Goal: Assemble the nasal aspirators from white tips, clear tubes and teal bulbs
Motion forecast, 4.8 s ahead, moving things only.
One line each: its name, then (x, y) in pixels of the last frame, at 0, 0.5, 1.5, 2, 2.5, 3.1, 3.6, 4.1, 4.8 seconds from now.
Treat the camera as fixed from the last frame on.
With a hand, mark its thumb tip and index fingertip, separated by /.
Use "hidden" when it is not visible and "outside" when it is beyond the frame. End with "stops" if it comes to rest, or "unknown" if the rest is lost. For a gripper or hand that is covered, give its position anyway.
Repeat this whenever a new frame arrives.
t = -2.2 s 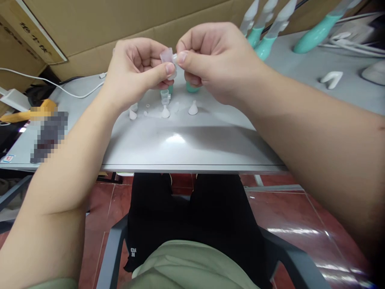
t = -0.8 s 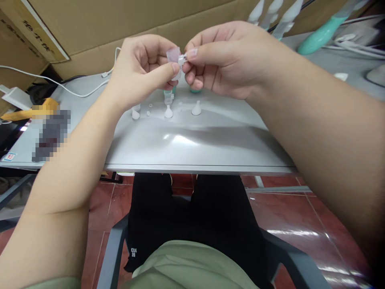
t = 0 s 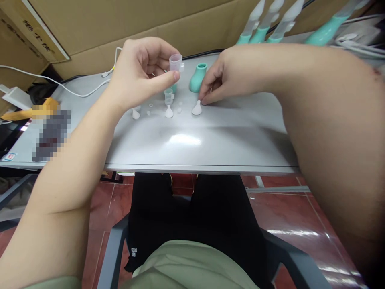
clear plastic tube: (176, 66) (180, 70) (194, 93) stops
small clear ring cap: (202, 79) (203, 101) stops
white cone tip: (197, 109) (197, 109) (197, 109) (195, 108) (182, 64) (175, 57) (174, 64) (177, 58) (180, 53)
left hand: (201, 84)/(207, 39) (186, 85)/(176, 82) (175, 81)/(179, 72) (182, 94)/(183, 72) (192, 92)/(183, 72) (182, 76)/(188, 59) (186, 80)/(173, 76) (234, 96)/(229, 68) (222, 68)/(209, 53)
right hand: (207, 102)/(200, 101) (181, 73)/(177, 64) (197, 84)/(198, 83) (202, 101)/(199, 104) (179, 73)/(187, 65) (182, 57)/(182, 51) (179, 60)/(183, 66) (165, 58)/(179, 56) (167, 59)/(191, 53)

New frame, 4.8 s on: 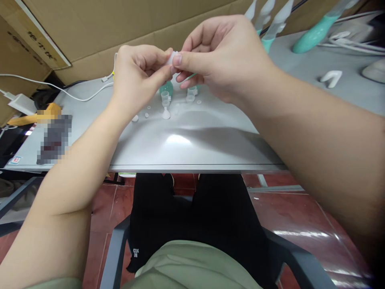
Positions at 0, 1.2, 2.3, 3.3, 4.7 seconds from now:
white cone tip: (172, 59) (178, 81) (188, 110) stops
white cone tip: (135, 118) (135, 118) (135, 118) (133, 117) (143, 73)
small translucent valve: (147, 115) (147, 115) (147, 115) hidden (152, 68)
left hand: (211, 72)/(200, 57) (183, 89)/(175, 88) (135, 33)/(131, 40) (131, 117)/(131, 117) (190, 101)/(192, 34)
right hand: (161, 64)/(183, 58) (178, 89)/(173, 83) (201, 38)/(198, 65) (154, 112)/(146, 120) (155, 69)/(151, 65)

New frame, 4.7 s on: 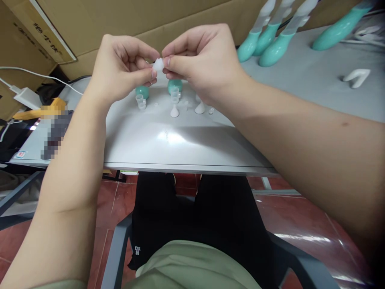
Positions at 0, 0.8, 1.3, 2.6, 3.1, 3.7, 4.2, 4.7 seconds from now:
white cone tip: (158, 66) (156, 66) (156, 68) (156, 78) (142, 74) (141, 116) stops
left hand: (209, 98)/(213, 24) (169, 81)/(156, 62) (163, 80)/(157, 66) (163, 95)/(152, 78) (155, 90)/(145, 65) (138, 116)/(139, 110) (143, 104)/(140, 95) (135, 109)/(137, 104)
right hand: (165, 64)/(162, 59) (160, 63)/(163, 64) (159, 62)/(163, 66) (154, 74)/(162, 72) (151, 74)/(151, 80) (157, 111)/(168, 104) (164, 102)/(166, 113) (154, 94)/(154, 95)

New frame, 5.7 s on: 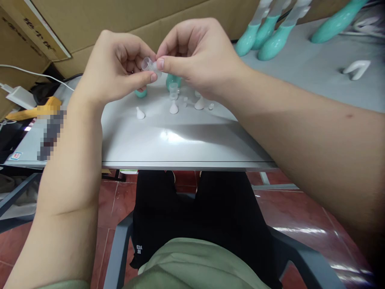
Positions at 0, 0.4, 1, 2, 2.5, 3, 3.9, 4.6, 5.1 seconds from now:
clear plastic tube: (150, 67) (151, 65) (153, 64) (155, 67) (157, 59) (157, 61) (139, 52) (147, 68) (148, 70)
teal bulb: (141, 92) (141, 92) (141, 92) (141, 92) (141, 92) (139, 84) (139, 81) (135, 81) (135, 80)
left hand: (166, 90)/(158, 70) (163, 83)/(163, 64) (166, 75)/(162, 63) (172, 74)/(157, 69) (149, 61)/(141, 49) (151, 91)/(143, 81) (158, 92)/(148, 89) (156, 90)/(147, 91) (162, 92)/(147, 92)
right hand: (160, 69)/(158, 61) (146, 64)/(164, 54) (151, 63)/(162, 57) (148, 81)/(158, 69) (155, 76)/(140, 60) (152, 84)/(157, 63) (137, 77)/(144, 60) (140, 81)/(149, 73) (148, 84)/(148, 77)

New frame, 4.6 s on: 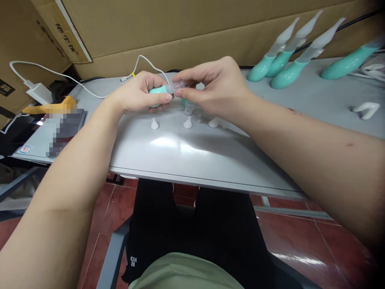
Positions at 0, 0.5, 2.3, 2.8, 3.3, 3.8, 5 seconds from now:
white cone tip: (155, 124) (155, 124) (154, 127) (190, 76) (193, 83) (193, 89) (163, 67)
clear plastic tube: (175, 88) (175, 90) (165, 96) (172, 90) (183, 88) (183, 90) (162, 80)
teal bulb: (158, 96) (159, 94) (152, 98) (156, 96) (166, 93) (167, 94) (161, 97)
left hand: (174, 104)/(164, 104) (181, 108)/(164, 104) (159, 106)/(161, 104) (175, 100)/(167, 100) (185, 97)/(177, 98) (187, 100)/(183, 96) (177, 89)/(160, 82)
right hand: (161, 95)/(170, 88) (167, 98)/(168, 91) (157, 124)/(154, 132) (186, 74)/(193, 71) (180, 85)/(195, 81) (181, 89)/(190, 88) (196, 98)/(201, 97)

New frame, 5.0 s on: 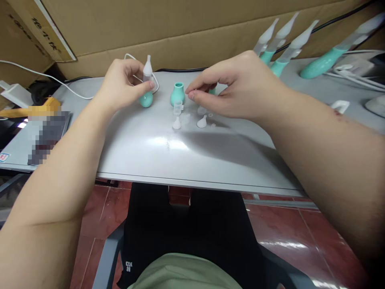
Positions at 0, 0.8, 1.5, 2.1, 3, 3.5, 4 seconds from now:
white cone tip: (148, 67) (134, 70) (134, 65) stops
clear plastic tube: (147, 80) (137, 83) (136, 82) hidden hidden hidden hidden
white cone tip: (176, 124) (176, 124) (180, 122) (174, 92) (181, 90) (181, 92) (184, 95)
small translucent valve: (187, 122) hidden hidden (187, 89) (186, 88) hidden hidden
left hand: (164, 89)/(147, 82) (156, 91)/(145, 75) (176, 130)/(182, 123) (182, 101)/(162, 98) (194, 102)/(184, 90) (193, 101)/(182, 92) (187, 98)/(178, 102)
right hand: (183, 98)/(188, 97) (180, 122)/(183, 123) (182, 127)/(184, 127) (175, 93)/(186, 87) (169, 93)/(186, 92) (179, 95)/(188, 95) (176, 103)/(189, 90)

